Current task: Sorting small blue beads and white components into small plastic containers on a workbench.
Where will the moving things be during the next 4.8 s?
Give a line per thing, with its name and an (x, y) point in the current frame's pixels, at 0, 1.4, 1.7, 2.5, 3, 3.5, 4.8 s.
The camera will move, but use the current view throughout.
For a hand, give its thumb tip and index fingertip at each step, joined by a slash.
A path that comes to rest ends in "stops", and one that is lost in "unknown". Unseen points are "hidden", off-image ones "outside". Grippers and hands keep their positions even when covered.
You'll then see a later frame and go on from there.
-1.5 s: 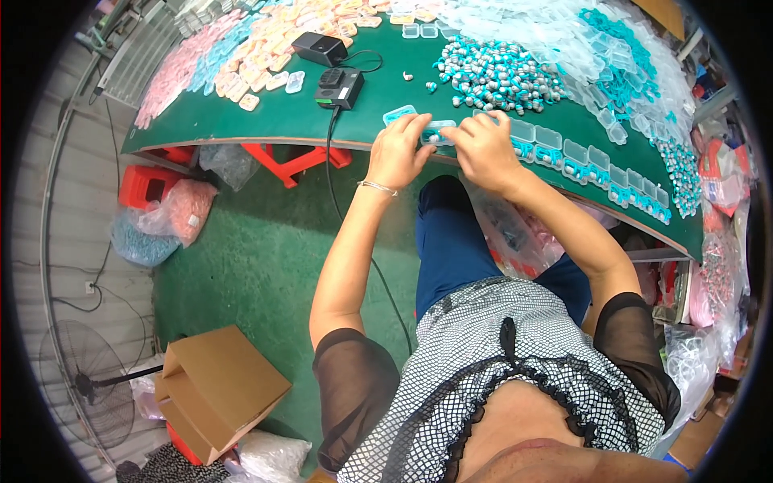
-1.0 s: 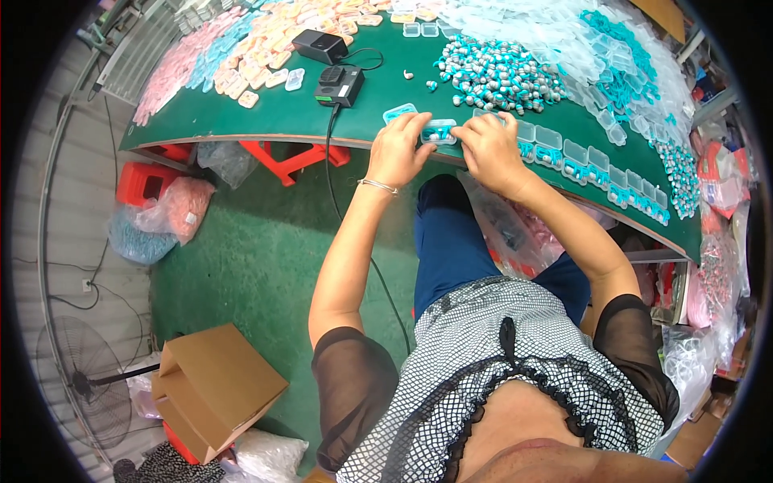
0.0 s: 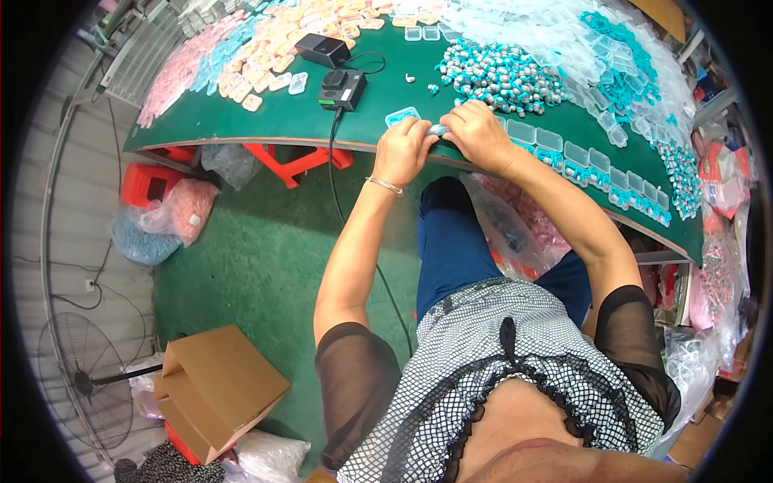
left hand: (435, 141)/(429, 125) (441, 142)/(435, 129) (441, 141)/(435, 125) (432, 144)/(431, 124) (478, 156)/(476, 136) (475, 157)/(474, 130) (474, 157)/(476, 129)
right hand: (447, 137)/(446, 124) (453, 141)/(451, 127) (453, 138)/(451, 123) (509, 122)/(506, 114) (509, 126)/(503, 120) (502, 125)/(497, 119) (498, 129)/(489, 114)

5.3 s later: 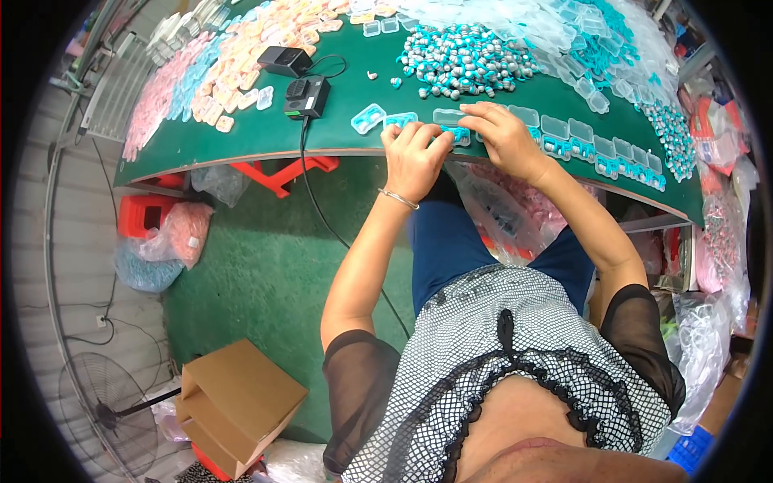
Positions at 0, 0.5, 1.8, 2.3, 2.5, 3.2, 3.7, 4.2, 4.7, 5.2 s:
clear plastic case with blue parts: (453, 127) (455, 127) (455, 127) (454, 127) (454, 127) (455, 130) (454, 125) (443, 130) (434, 126) (434, 126)
left hand: (449, 148)/(449, 137) (449, 147)/(451, 131) (448, 148)/(452, 121) (449, 147)/(450, 118) (449, 148)/(446, 121) (446, 139)/(443, 116) (449, 136)/(444, 123) (439, 142)/(434, 125) (475, 152)/(476, 126) (476, 134)/(480, 118)
right hand: (483, 131)/(466, 120) (483, 140)/(465, 130) (478, 138)/(467, 123) (480, 140)/(466, 124) (480, 139)/(465, 122) (475, 137)/(459, 121) (465, 134)/(458, 117) (504, 107)/(501, 97) (498, 112)/(500, 105) (496, 145)/(492, 123)

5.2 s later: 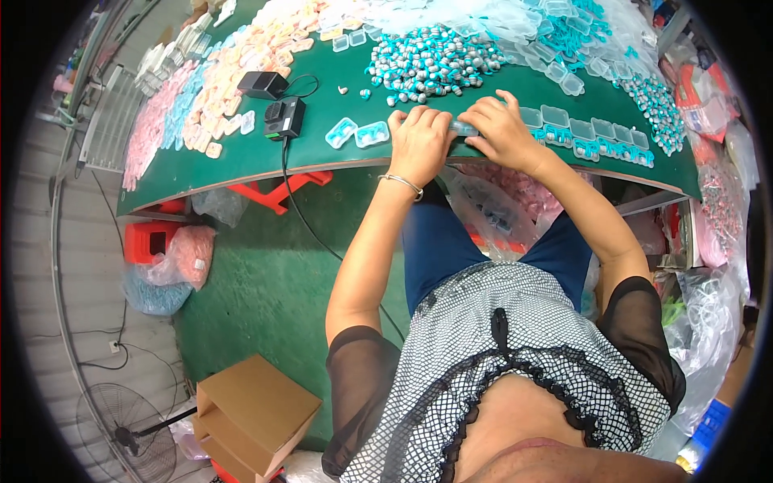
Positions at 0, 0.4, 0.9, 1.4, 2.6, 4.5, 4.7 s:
clear plastic case with blue parts: (463, 127) (457, 127) hidden hidden (440, 121) stops
clear plastic case with blue parts: hidden hidden (494, 123) (496, 124) (465, 124) stops
clear plastic case with blue parts: (530, 121) (530, 121) (530, 121) hidden (529, 131) (516, 132) (506, 129)
left hand: (448, 134)/(449, 118) (447, 135)/(442, 127) (486, 149)/(480, 123) (481, 136)/(484, 115) (520, 149)/(521, 115) (508, 142)/(511, 126) (496, 141)/(503, 125)
right hand: (470, 143)/(463, 121) (464, 133)/(458, 119) (499, 113)/(497, 104) (499, 135)/(492, 119) (528, 116)/(528, 106) (523, 140)/(520, 125) (534, 124)/(531, 107)

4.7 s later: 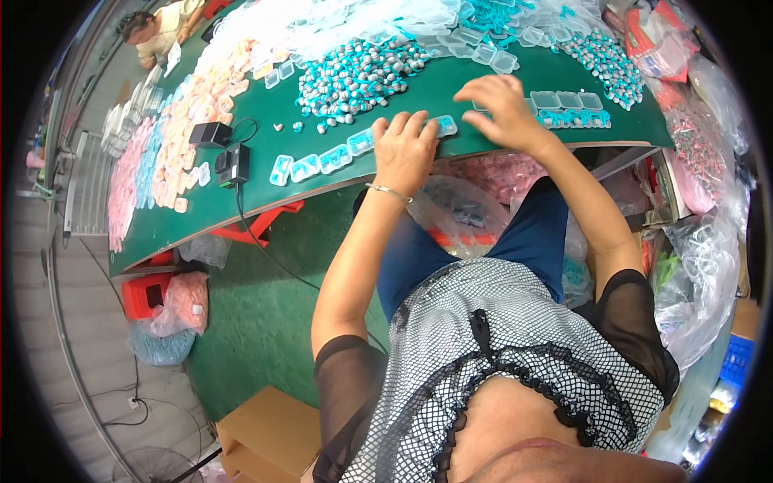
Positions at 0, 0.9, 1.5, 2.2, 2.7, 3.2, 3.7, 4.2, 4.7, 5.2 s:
clear plastic case with blue parts: hidden (496, 122) (479, 121) (468, 124) (453, 127) stops
clear plastic case with blue parts: (527, 115) (527, 115) (527, 115) (527, 115) (527, 122) (530, 124) (527, 123) (505, 116) (483, 116) (483, 116)
left hand: (433, 142)/(435, 124) (486, 135)/(487, 104) (475, 129)/(470, 118) (461, 142)/(460, 121) (521, 143)/(518, 106) (521, 140)/(523, 104) (518, 134)/(519, 117) (497, 130)/(499, 113) (544, 137)/(539, 107) (538, 132)/(543, 103)
right hand: (469, 115)/(462, 98) (505, 121)/(503, 108) (487, 127)/(481, 113) (517, 96)/(512, 86) (525, 107)/(524, 100) (538, 129)/(534, 111) (532, 131)/(530, 116) (541, 110)/(538, 94) (547, 103)/(545, 94) (571, 118)/(565, 107)

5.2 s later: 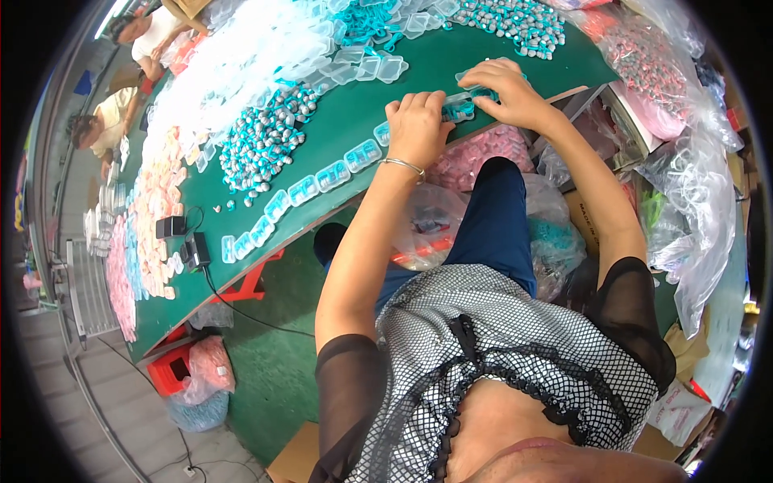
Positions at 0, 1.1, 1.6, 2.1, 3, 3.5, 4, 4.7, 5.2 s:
clear plastic case with blue parts: (458, 109) (458, 108) (447, 110) (435, 117) (416, 128) stops
clear plastic case with blue parts: (474, 84) (474, 84) (474, 84) (474, 84) (481, 93) hidden hidden (485, 97) (472, 105)
left hand: (449, 126)/(443, 94) (448, 124)/(444, 100) (439, 121)/(437, 109) (476, 121)/(466, 99) (478, 117)/(466, 78) (475, 111)/(472, 74) (439, 98)/(437, 77) (477, 102)/(477, 87) (469, 109)/(470, 96)
right hand: (479, 97)/(468, 88) (493, 123)/(479, 102) (456, 116)/(448, 102) (487, 75)/(478, 67) (507, 103)/(493, 89) (499, 109)/(504, 103) (462, 99)/(464, 94) (512, 111)/(511, 92) (482, 107)/(478, 90)

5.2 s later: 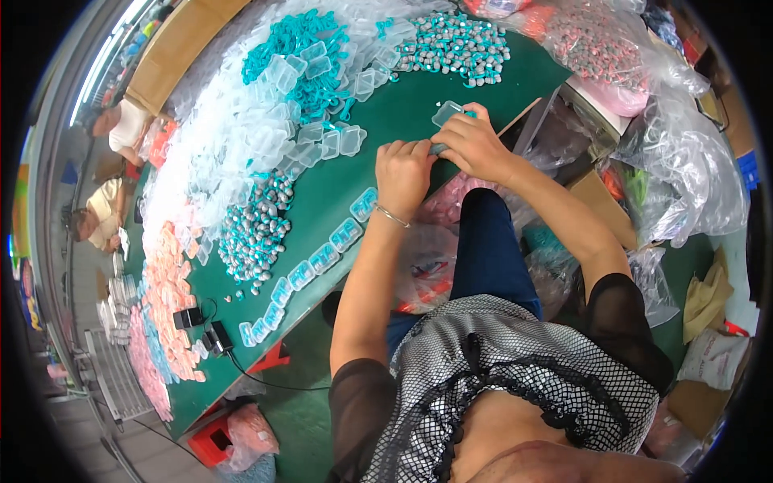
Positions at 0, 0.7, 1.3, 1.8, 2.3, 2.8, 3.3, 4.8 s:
clear plastic case with blue parts: (345, 234) (345, 234) (345, 234) (345, 234) (345, 234) (345, 234) hidden (385, 295)
clear plastic case with blue parts: (364, 204) (364, 204) (364, 204) (364, 204) (364, 204) (364, 204) hidden (391, 291)
clear plastic case with blue parts: (437, 149) (405, 162) (405, 162) (405, 162) (405, 162) (405, 162) (405, 162) (439, 260)
clear plastic case with blue parts: (452, 116) (459, 121) (459, 124) (463, 127) (461, 127) (465, 136) (422, 155) (425, 262)
left hand: (432, 158)/(430, 146) (467, 144)/(447, 125) (460, 139)/(439, 101) (461, 146)/(451, 114) (459, 140)/(453, 124) (460, 145)/(454, 134) (391, 206)/(368, 173) (395, 294)/(386, 272)
right hand: (445, 153)/(436, 138) (480, 112)/(468, 108) (461, 113)/(457, 103) (486, 137)/(474, 121) (483, 136)/(477, 111) (472, 142)/(465, 125) (435, 155)/(427, 137) (435, 276)/(421, 262)

